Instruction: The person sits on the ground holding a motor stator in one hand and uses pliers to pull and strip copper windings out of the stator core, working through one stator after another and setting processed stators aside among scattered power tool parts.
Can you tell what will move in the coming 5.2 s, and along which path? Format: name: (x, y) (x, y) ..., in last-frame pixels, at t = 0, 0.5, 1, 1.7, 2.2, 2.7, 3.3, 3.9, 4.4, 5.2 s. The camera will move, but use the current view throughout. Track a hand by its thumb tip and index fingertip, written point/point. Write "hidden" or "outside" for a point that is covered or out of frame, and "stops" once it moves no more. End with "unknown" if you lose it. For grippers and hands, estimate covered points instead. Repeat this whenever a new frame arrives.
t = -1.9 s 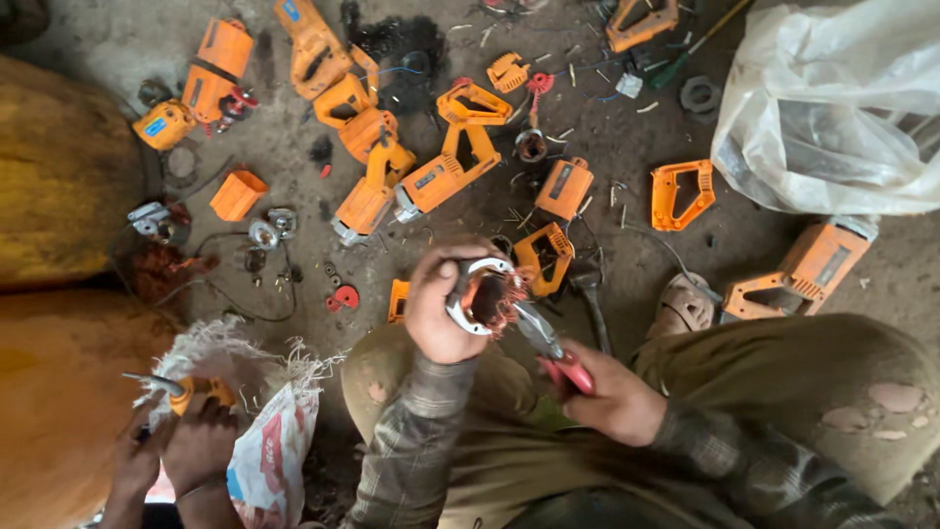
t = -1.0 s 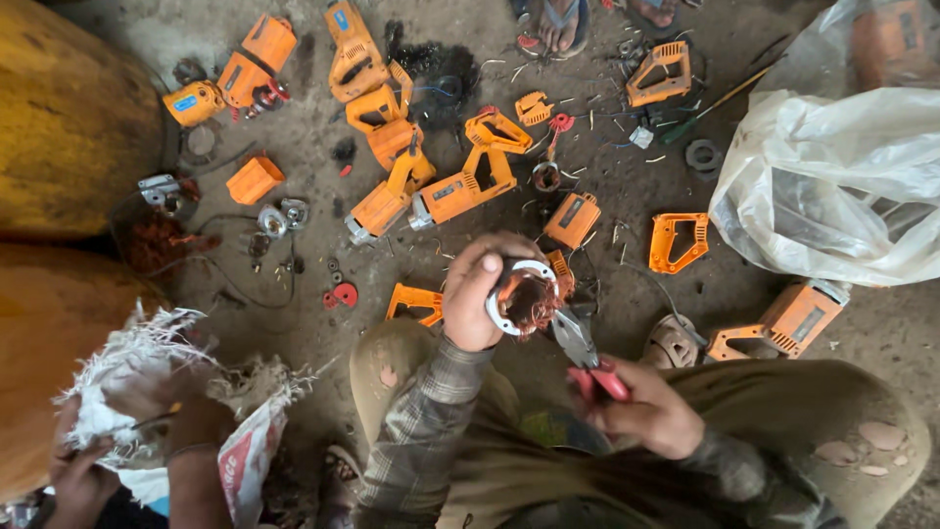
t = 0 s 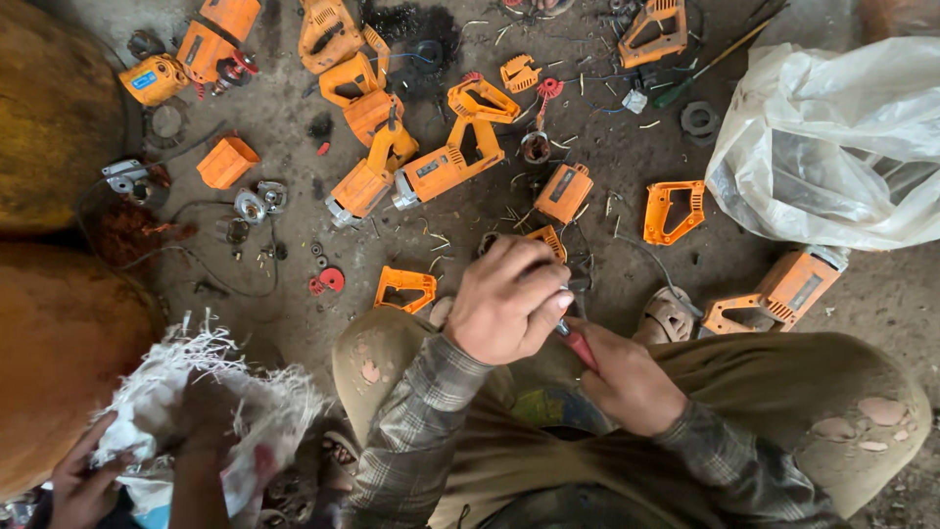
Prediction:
motor stator with copper windings: (540, 282) (529, 289) (542, 279) (524, 288) (503, 295) (506, 268) (531, 279) (554, 336) (526, 285) (523, 295)
red-handled pliers: (574, 339) (568, 335) (567, 329) (566, 335) (562, 354) (554, 335) (557, 367) (563, 429) (583, 349) (581, 343)
left hand: (559, 291)/(556, 269) (527, 268)/(532, 255) (551, 277)/(549, 255) (516, 263)/(523, 251) (461, 256)/(492, 250) (455, 230)/(495, 223) (515, 272)/(535, 241) (529, 316)/(577, 304) (514, 279)/(536, 251) (523, 303)/(529, 264)
right hand: (590, 373)/(568, 319) (578, 369)/(565, 317) (569, 356)/(571, 315) (560, 364)/(563, 324) (549, 409)/(550, 377) (538, 385)/(541, 364) (561, 446)/(546, 396) (588, 492)/(561, 439) (564, 396)/(568, 371) (582, 369)/(570, 348)

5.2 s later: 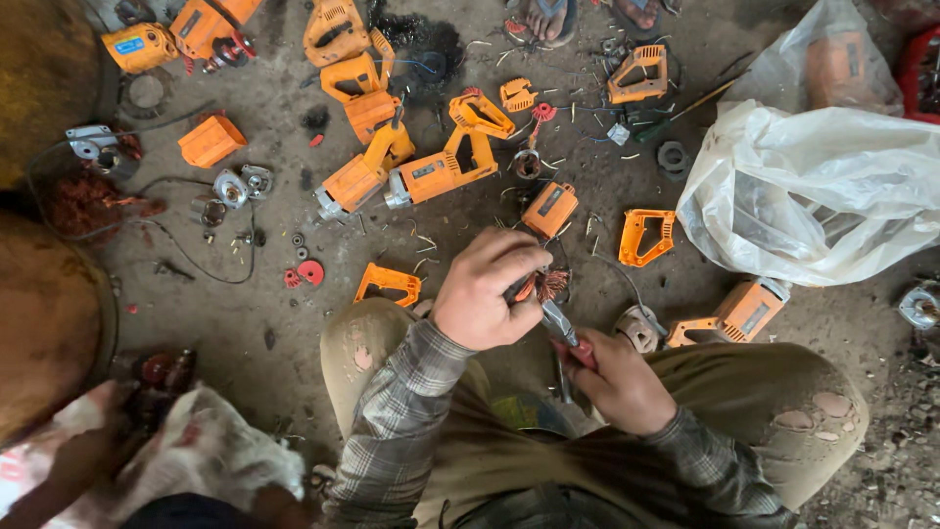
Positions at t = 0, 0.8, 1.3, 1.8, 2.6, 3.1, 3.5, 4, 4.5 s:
motor stator with copper windings: (535, 287) (549, 336) (539, 315) (540, 296) (545, 295) (536, 297) (526, 303) (533, 296) (550, 305)
red-handled pliers: (573, 342) (560, 419) (582, 396) (580, 352) (584, 340) (567, 352) (555, 361) (576, 352) (574, 358)
left hand: (533, 294)/(544, 256) (534, 333)/(574, 315) (524, 309)/(557, 288) (535, 292)/(551, 263) (543, 286)/(551, 261) (526, 286)/(543, 266) (515, 289)/(533, 268) (520, 286)/(545, 260) (541, 298)/(562, 270)
right hand: (573, 368)/(562, 347) (553, 486)/(544, 455) (595, 420)/(571, 422) (571, 373)/(567, 367) (568, 361)/(572, 346) (569, 367)/(570, 313) (565, 375)/(565, 320) (587, 385)/(564, 324) (549, 378)/(544, 346)

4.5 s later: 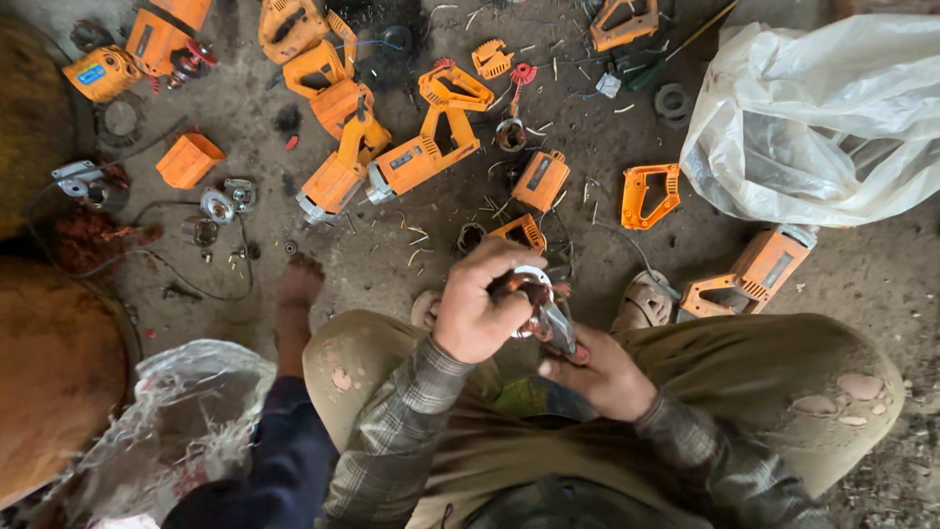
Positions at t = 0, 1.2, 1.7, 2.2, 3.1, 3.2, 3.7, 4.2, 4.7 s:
motor stator with copper windings: (527, 300) (543, 280) (531, 291) (516, 288) (543, 289) (545, 291) (544, 323) (514, 290) (521, 299)
red-handled pliers: (568, 345) (575, 342) (615, 347) (655, 344) (577, 342) (584, 345) (693, 269) (620, 357) (593, 349)
left hand: (517, 293)/(536, 261) (533, 267)/(544, 246) (505, 274)/(528, 250) (502, 275)/(518, 249) (547, 309)/(557, 237) (548, 312)/(563, 241) (528, 322)/(558, 248) (496, 290)/(517, 251) (508, 297)/(522, 260)
right hand: (543, 370)/(536, 336) (575, 368)/(583, 345) (605, 389)/(590, 360) (619, 365)/(620, 335) (570, 344)/(569, 311) (574, 338)/(574, 310) (629, 294)/(649, 266) (611, 394)/(598, 359) (609, 393)/(585, 365)

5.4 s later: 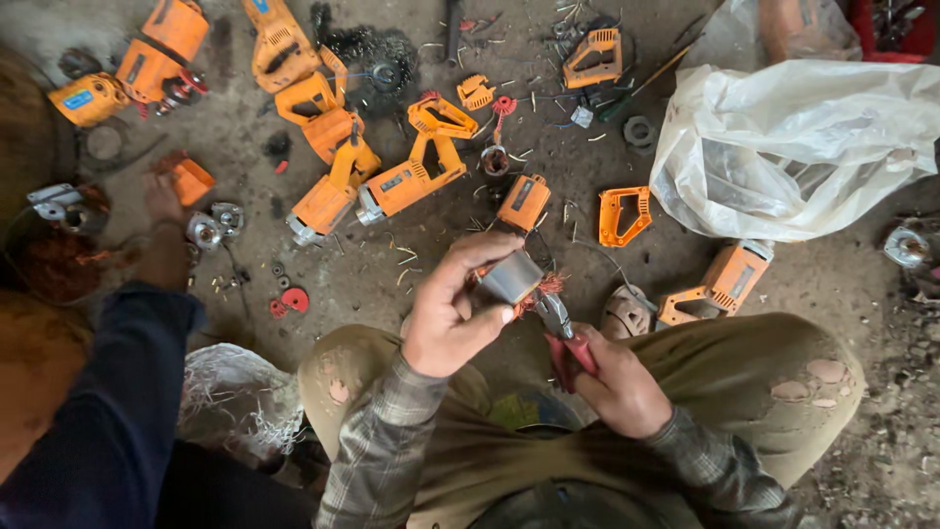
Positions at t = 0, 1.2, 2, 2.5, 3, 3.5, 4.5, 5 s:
motor stator with copper windings: (514, 281) (509, 305) (525, 309) (508, 307) (500, 311) (430, 259) (508, 312) (392, 254)
red-handled pliers: (567, 334) (566, 349) (551, 355) (562, 359) (564, 376) (577, 392) (555, 361) (605, 419)
left hand: (502, 312)/(507, 249) (514, 285)/(523, 269) (535, 297)/(535, 277) (503, 281)/(514, 275) (479, 277)/(498, 270) (393, 226)/(425, 218) (509, 292)/(513, 280) (375, 224)/(398, 215)
right hand: (582, 378)/(559, 335) (588, 375)/(573, 347) (554, 395)/(549, 355) (557, 387)/(556, 358) (557, 404)/(555, 366) (565, 423)/(565, 410) (561, 394)/(553, 355) (596, 451)/(594, 432)

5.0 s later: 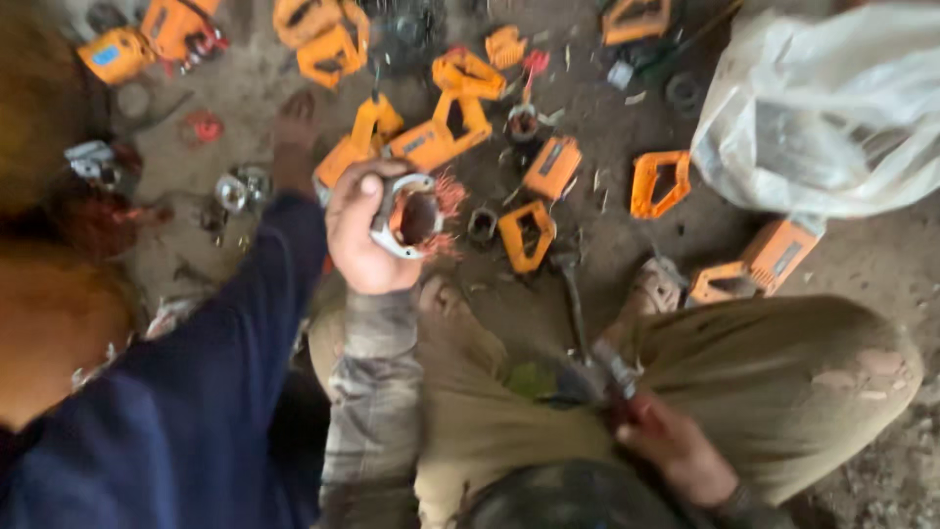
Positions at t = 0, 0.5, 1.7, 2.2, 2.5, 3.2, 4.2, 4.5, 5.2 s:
motor stator with copper windings: (413, 215) (481, 272) (483, 263) (469, 267) (497, 279) (518, 269) (456, 271) (467, 270) (543, 257)
red-handled pliers: (627, 394) (587, 347) (596, 354) (588, 346) (568, 327) (562, 311) (603, 341) (612, 307) (594, 227)
left hand: (396, 182)/(420, 173) (466, 247)/(489, 232) (436, 212)/(454, 208) (446, 241)/(468, 228) (489, 257)/(504, 243) (508, 249)/(512, 233) (417, 244)/(450, 227) (427, 238)/(463, 221) (550, 259)/(555, 230)
right hand: (616, 425)/(615, 406) (587, 387)/(578, 353) (588, 380)/(587, 341) (589, 381)/(588, 336) (568, 358)/(566, 303) (555, 337)/(560, 298) (596, 380)/(602, 370) (596, 348)/(600, 326) (555, 269)/(559, 236)

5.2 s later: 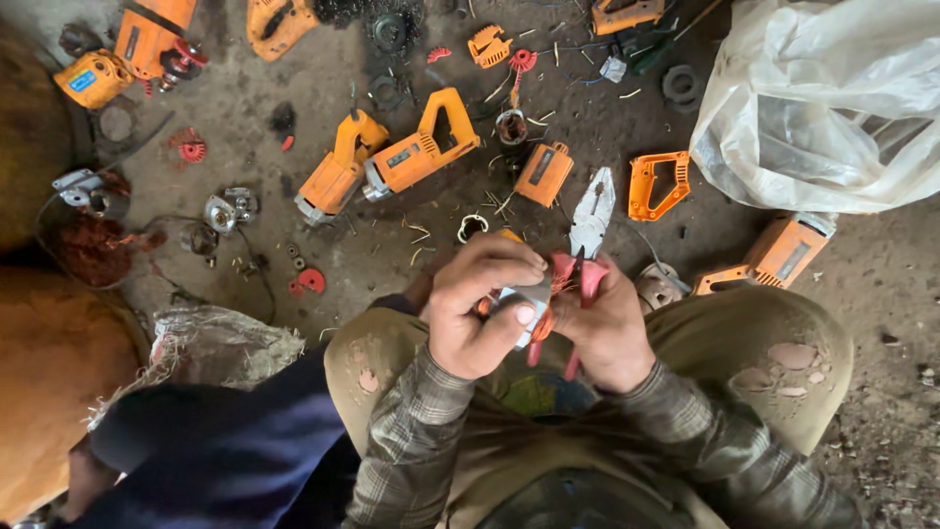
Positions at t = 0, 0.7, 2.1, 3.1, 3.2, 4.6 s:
motor stator with copper windings: (521, 306) (490, 311) (494, 306) (471, 305) (471, 307) (386, 312)
red-handled pliers: (580, 257) (615, 268) (556, 339) (556, 343) (556, 340) (682, 313)
left hand: (529, 307)/(533, 275) (468, 293)/(489, 268) (495, 296)/(489, 262) (436, 288)/(464, 261) (448, 293)/(465, 266) (355, 287)/(390, 267)
right hand: (540, 304)/(544, 266) (573, 310)/(575, 284) (545, 360)/(549, 327) (540, 375)/(531, 337) (544, 364)/(536, 317) (661, 344)/(644, 329)

